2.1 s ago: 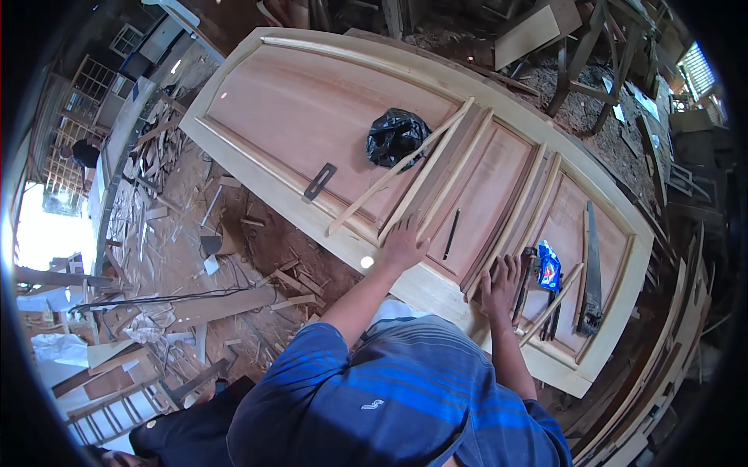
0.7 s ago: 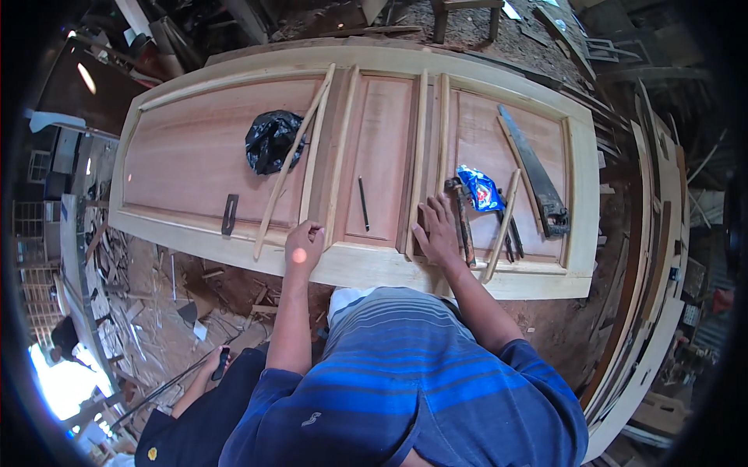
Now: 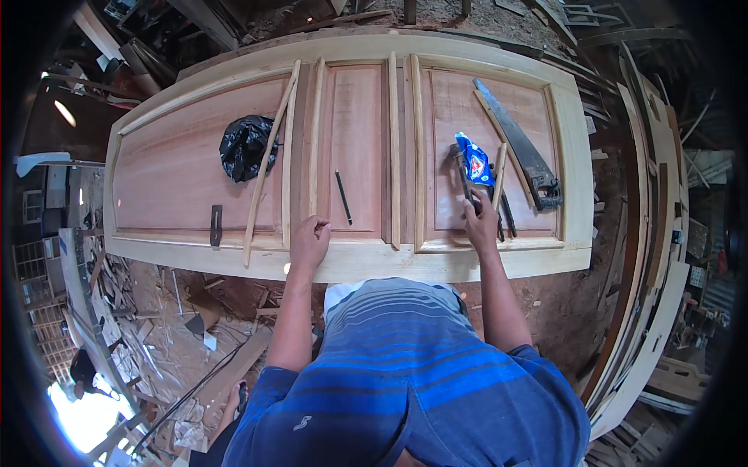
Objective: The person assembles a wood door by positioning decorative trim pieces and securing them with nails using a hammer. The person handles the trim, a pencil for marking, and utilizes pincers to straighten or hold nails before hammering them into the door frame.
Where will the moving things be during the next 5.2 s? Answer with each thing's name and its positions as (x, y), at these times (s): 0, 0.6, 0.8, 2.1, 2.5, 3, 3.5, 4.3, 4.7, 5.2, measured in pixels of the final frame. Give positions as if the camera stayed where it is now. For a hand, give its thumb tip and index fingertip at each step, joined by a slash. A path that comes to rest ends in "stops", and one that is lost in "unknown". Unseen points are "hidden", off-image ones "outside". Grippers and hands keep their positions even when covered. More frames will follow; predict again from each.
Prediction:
ball-peen hammer: (464, 177) (450, 178) (449, 173) (455, 188) stops
left hand: (330, 226)/(325, 224) (328, 226)/(325, 223) (327, 226)/(325, 224) (330, 350)/(336, 350) (334, 368)/(337, 358) (336, 370)/(335, 365) (339, 368)/(342, 362) (334, 383)/(334, 383) (327, 379)/(328, 377) (289, 254)/(287, 251)
right hand: (465, 203)/(471, 189) (456, 204)/(464, 192) (460, 182)/(475, 174) unknown

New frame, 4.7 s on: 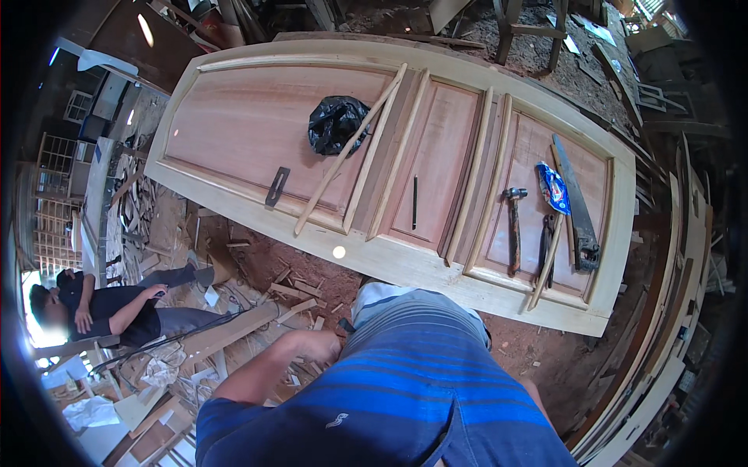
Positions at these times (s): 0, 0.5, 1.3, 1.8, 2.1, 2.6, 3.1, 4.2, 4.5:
ball-peen hammer: (514, 228) (514, 228) (506, 215) (505, 222) stops
black metal pincers: (546, 249) (546, 249) (546, 249) (549, 239) (562, 244) (561, 263) (562, 236) (552, 252) (552, 252)
hand saw: (579, 209) (579, 209) (579, 209) (579, 209) (579, 209) (579, 209) (579, 209) (575, 209) (613, 205)
short wooden trim strip: (547, 260) (547, 260) (547, 260) (552, 251) (570, 254) (569, 256) (571, 260) (559, 260) (559, 260)
left hand: (336, 369)/(337, 367) (343, 238)/(341, 235) (350, 188)/(347, 180) (348, 195)/(346, 186) stops

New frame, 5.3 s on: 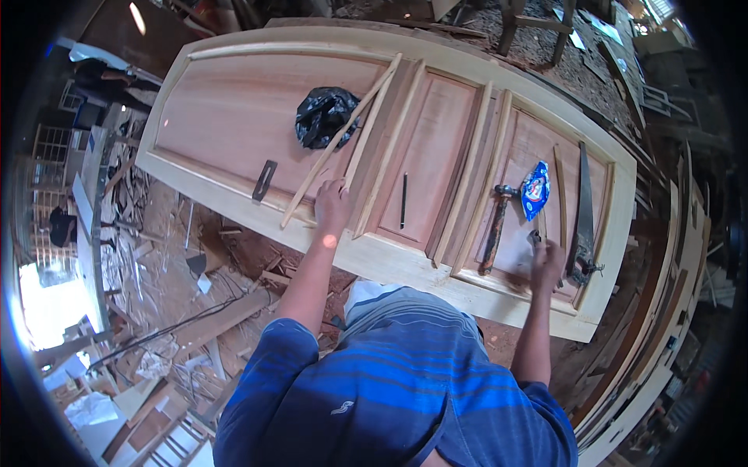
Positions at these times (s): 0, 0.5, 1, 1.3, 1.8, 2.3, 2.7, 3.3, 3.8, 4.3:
black metal pincers: (535, 241) (535, 241) (535, 241) (535, 241) (535, 241) (542, 252) (540, 248) (512, 256) (459, 255) (460, 257)
small steel nail: hidden hidden hidden hidden hidden hidden (417, 207) (444, 204) (443, 216) (435, 219)
left hand: (347, 192)/(343, 181) (376, 215)/(364, 204) (380, 206)/(373, 202) (366, 199)/(361, 193) (320, 164)/(312, 163) (326, 176)/(326, 173) (409, 206)/(415, 199) (438, 207)/(441, 192) (436, 216)/(438, 202) (433, 216)/(434, 201)
right hand: (539, 247)/(549, 239) (491, 253)/(510, 242) (491, 251)/(510, 240) (491, 251)/(510, 240) (491, 251)/(510, 239) (542, 274)/(556, 263) (537, 257)/(547, 244) (515, 235)/(515, 207) (448, 262)/(450, 225) (447, 295)/(448, 267)

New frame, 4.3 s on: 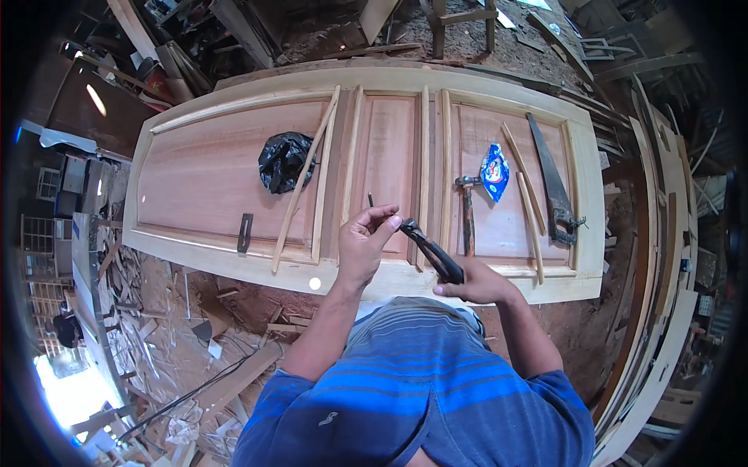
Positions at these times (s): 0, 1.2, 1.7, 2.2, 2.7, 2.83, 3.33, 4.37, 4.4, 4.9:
black metal pincers: (432, 251) (460, 247) (492, 244) (488, 232) (474, 243) (455, 241) (431, 251) (434, 264) (435, 264) (451, 253)
small steel nail: (401, 224) (383, 218) hidden hidden hidden hidden hidden hidden hidden hidden
small steel nail: hidden hidden hidden (292, 214) (323, 197) (345, 198) (393, 227) (410, 241) (411, 241) (415, 230)
left hand: (397, 221)/(395, 208) (390, 223)/(382, 220) (348, 228)/(348, 222) (294, 217)/(293, 212) (321, 199)/(318, 198) (342, 196)/(343, 194) (384, 221)/(383, 223) (403, 233)/(402, 233) (403, 233)/(402, 234) (408, 226)/(406, 227)
right hand: (432, 290)/(427, 265) (450, 274)/(457, 284) (484, 264)/(485, 277) (482, 254)/(487, 266) (470, 265)/(472, 270) (456, 268)/(455, 266) (443, 277)/(438, 261) (429, 289)/(443, 295) (429, 289)/(442, 295) (449, 274)/(456, 279)

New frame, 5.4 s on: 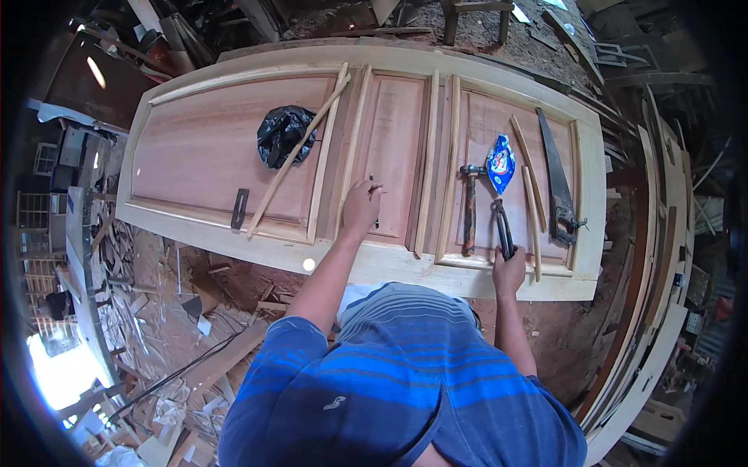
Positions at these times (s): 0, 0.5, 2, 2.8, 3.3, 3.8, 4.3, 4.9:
ball-peen hammer: (470, 208) (472, 200) (361, 214) (358, 213) (371, 205) (410, 204) (418, 208) (418, 201)
small steel nail: (381, 189) (336, 212) (344, 210) (342, 211) hidden hidden hidden hidden
left hand: (380, 190)/(377, 187) (337, 212)/(334, 208) (349, 213)/(336, 203) (349, 214)/(336, 204) (348, 217)/(335, 205) (341, 218)/(337, 218) (349, 220)/(341, 213) (348, 218)/(342, 211)
right hand: (499, 247)/(511, 250) (472, 226)/(486, 215) (387, 234)/(396, 227) (389, 235)/(400, 230) (396, 231)/(406, 227) (427, 233)/(434, 221) (439, 239)/(452, 221) (435, 228)/(439, 212)

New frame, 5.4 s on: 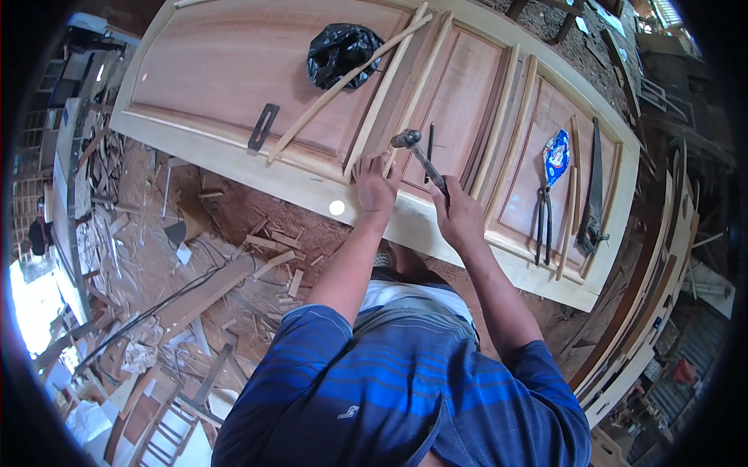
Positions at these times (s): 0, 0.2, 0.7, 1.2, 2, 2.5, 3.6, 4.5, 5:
ball-peen hammer: (425, 162) (415, 160) (420, 153) (417, 164) (425, 159) (414, 167) stops
right hand: (436, 189)/(444, 184) (428, 186)/(438, 182) (432, 184)/(442, 180) (431, 190)/(440, 185) (432, 189)/(440, 179) (429, 188)/(438, 182) (427, 194)/(435, 190) stops

